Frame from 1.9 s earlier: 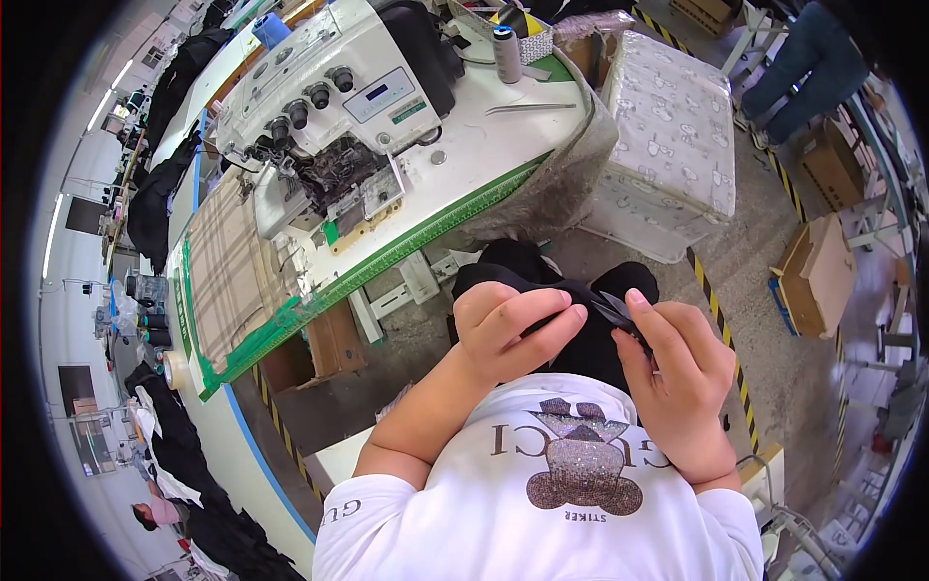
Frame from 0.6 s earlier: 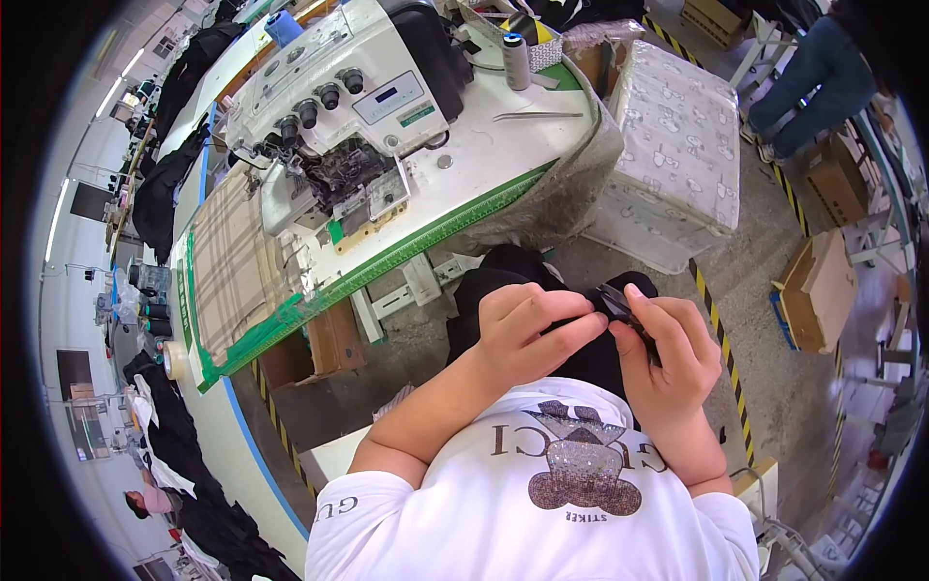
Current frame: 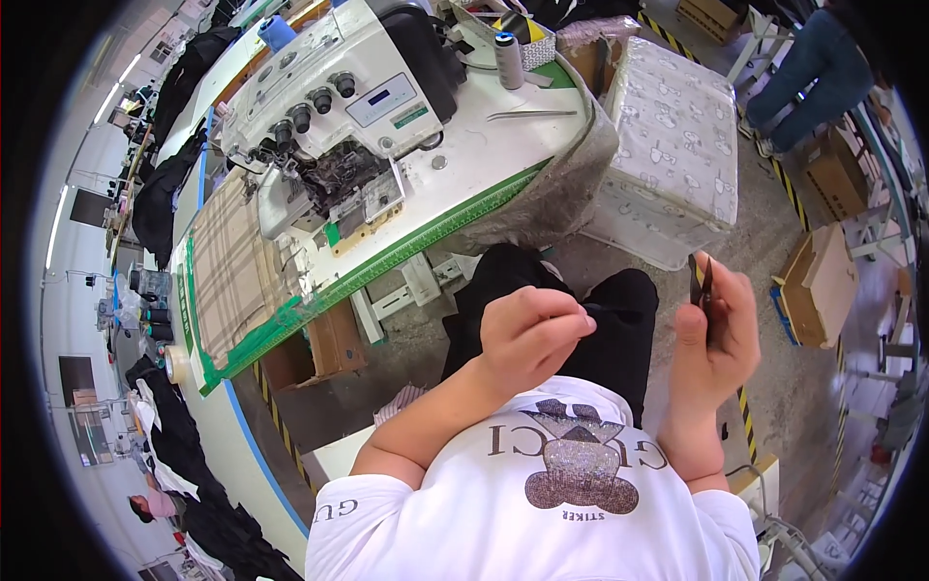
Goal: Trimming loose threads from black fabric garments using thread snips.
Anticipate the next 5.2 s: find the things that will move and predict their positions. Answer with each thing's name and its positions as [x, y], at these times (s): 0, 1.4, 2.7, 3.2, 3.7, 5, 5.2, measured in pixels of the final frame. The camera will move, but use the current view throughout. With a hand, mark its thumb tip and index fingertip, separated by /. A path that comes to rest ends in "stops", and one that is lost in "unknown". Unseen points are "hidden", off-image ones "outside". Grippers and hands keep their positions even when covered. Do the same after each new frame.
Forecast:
black fabric garment: [515, 279] [512, 295] [553, 317] [539, 317] [514, 314] [470, 301] [451, 297]
black thread snips: [703, 295] [653, 321] [609, 270] [596, 279] [586, 275] [568, 285] [566, 261]
left hand: [581, 322]/[587, 319] [572, 342]/[571, 344] [519, 300]/[534, 303] [483, 289]/[509, 295] [426, 270]/[463, 274] [371, 252]/[390, 253] [325, 252]/[349, 242]
right hand: [675, 298]/[701, 260] [609, 336]/[616, 329] [585, 285]/[590, 294] [574, 292]/[572, 295] [566, 298]/[565, 299] [552, 311]/[553, 304] [543, 294]/[547, 282]

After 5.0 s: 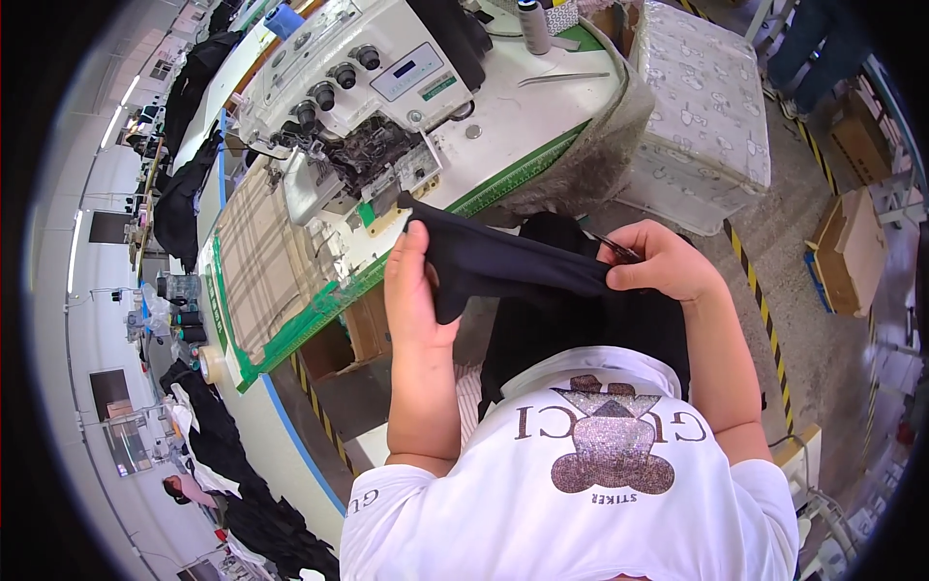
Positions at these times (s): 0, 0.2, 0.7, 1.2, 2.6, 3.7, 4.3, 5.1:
black fabric garment: [523, 272] [504, 268] [437, 305] [480, 294] [554, 290] [577, 268] stops
black thread snips: [621, 250] [620, 224] [598, 228] [636, 211] [643, 208] [627, 330] stops
left hand: [413, 227]/[434, 226] [364, 230]/[389, 218] [178, 292]/[192, 258] [275, 286]/[289, 265] [553, 298]/[547, 292] [579, 289]/[569, 281] stops
right hand: [607, 277]/[607, 270] [599, 259]/[601, 248] [593, 261]/[588, 255] [620, 246]/[607, 240] [611, 234]/[597, 216] [632, 292]/[604, 332] [628, 293]/[600, 333] [633, 294]/[610, 331]

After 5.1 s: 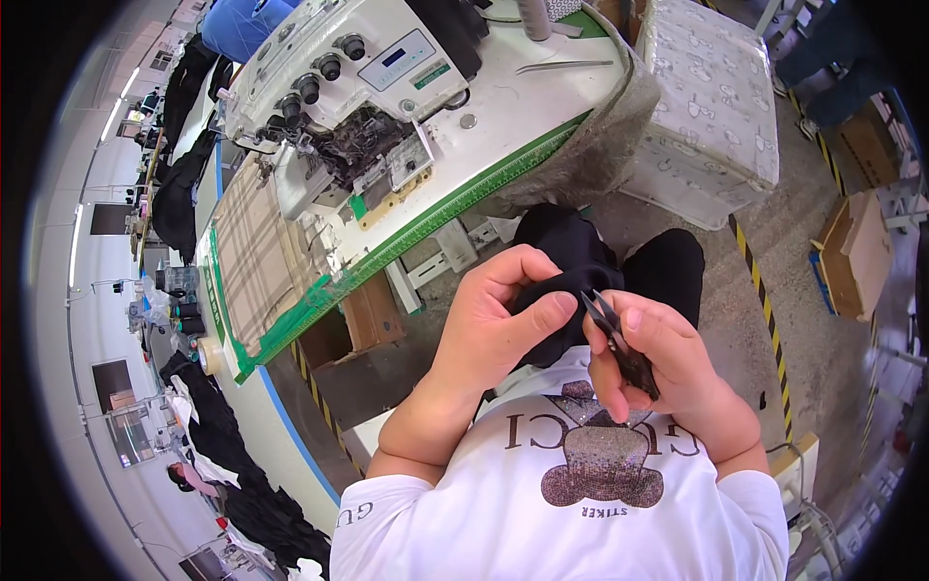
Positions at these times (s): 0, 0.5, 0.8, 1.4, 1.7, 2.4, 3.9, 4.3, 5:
black thread snips: [620, 343] [621, 341] [619, 341] [614, 340] [614, 337] [629, 262] [650, 310] [663, 299] [641, 308]
left hand: [570, 301]/[561, 292] [570, 306]/[563, 290] [569, 305]/[563, 289] [573, 304]/[565, 296] [580, 309]/[571, 301] [578, 310]/[576, 293] [558, 296]/[567, 299] [548, 326]/[554, 330] [551, 293]/[557, 282]

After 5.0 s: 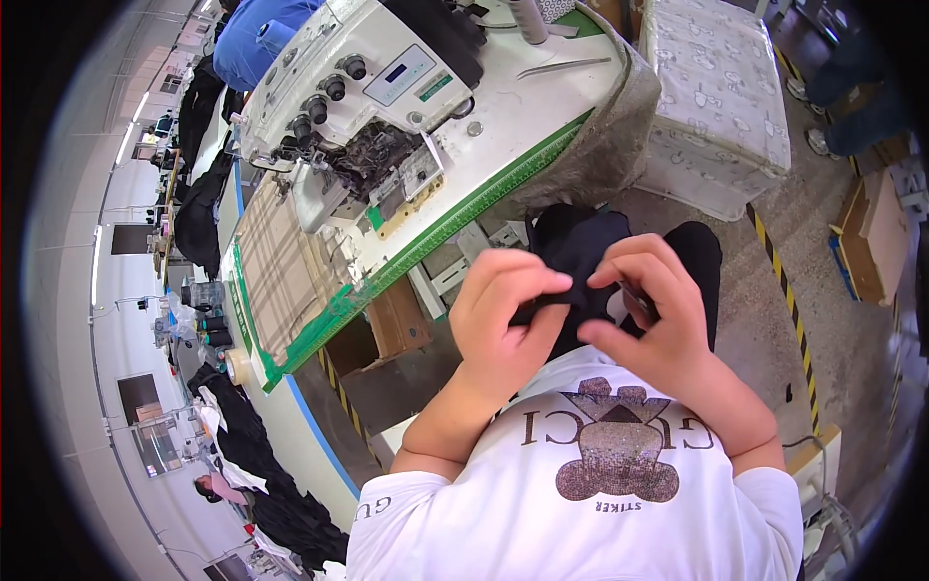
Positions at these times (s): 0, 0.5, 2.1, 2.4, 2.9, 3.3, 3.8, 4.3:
black fabric garment: [581, 283] [586, 305] [577, 281] stops
black thread snips: [643, 302] [635, 269] [620, 348] [622, 347] [621, 345] [614, 344] stops
left hand: [556, 292]/[559, 280] [576, 315]/[569, 309] [554, 281]/[560, 296] [555, 280]/[561, 295] [554, 277]/[561, 295] [559, 282]/[564, 301] [553, 276]/[559, 300] [548, 273]/[556, 299]
right hand: [589, 317]/[606, 281] [618, 287]/[604, 285] [625, 296]/[595, 359] [625, 295]/[597, 357] [622, 303]/[593, 357] [615, 307]/[591, 358] [622, 306]/[598, 365] [614, 307]/[591, 365]

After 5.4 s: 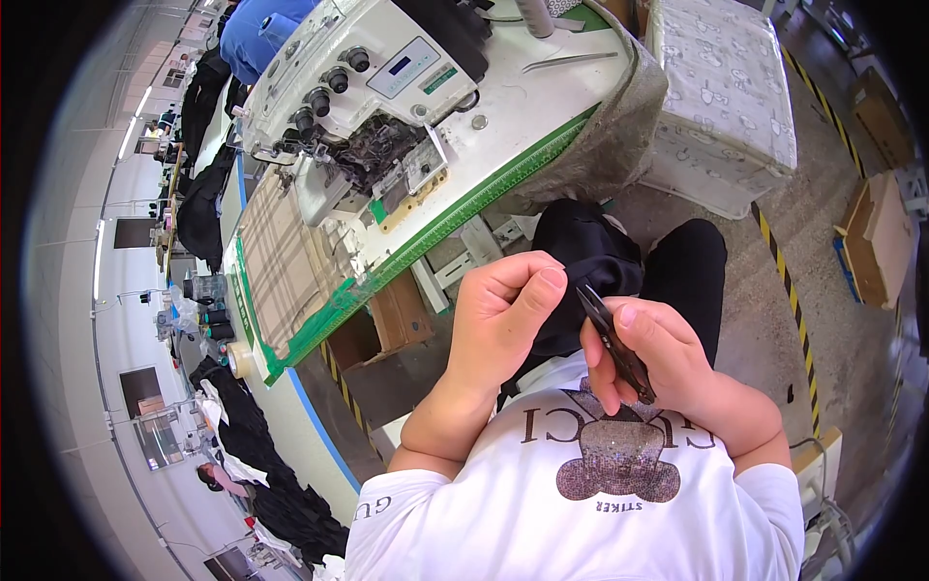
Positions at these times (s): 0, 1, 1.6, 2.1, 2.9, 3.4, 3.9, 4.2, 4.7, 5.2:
black thread snips: hidden [624, 338] [645, 319] [666, 283] [695, 277] [669, 241] [622, 312] [617, 308] [611, 303] [656, 295]
left hand: [556, 266]/[563, 294] [567, 273]/[570, 293] [556, 276]/[568, 272] [581, 293]/[576, 284] [558, 277]/[568, 281] [556, 273]/[573, 280] [555, 268]/[573, 276] [552, 269]/[570, 277] stops

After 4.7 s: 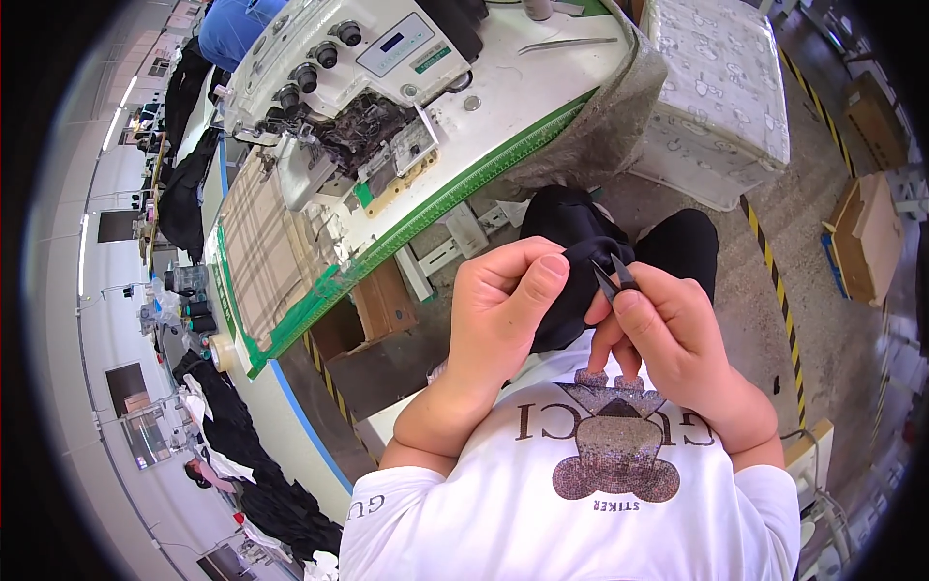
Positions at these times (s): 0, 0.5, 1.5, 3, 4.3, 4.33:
black fabric garment: [578, 269] [580, 275] [592, 268] [591, 260] [597, 261] [599, 262]
black thread snips: [618, 292] [666, 284] [644, 294] [627, 294] [643, 298] [662, 304]
left hand: [557, 257]/[572, 267] [559, 258]/[566, 265] [569, 258]/[576, 257] [570, 266]/[580, 266] [579, 263]/[586, 265] [578, 260]/[584, 263]
right hand: [622, 297]/[605, 324] [635, 286]/[633, 282] [649, 290]/[622, 311] [624, 294]/[598, 307] [649, 294]/[632, 326] [672, 300]/[652, 335]

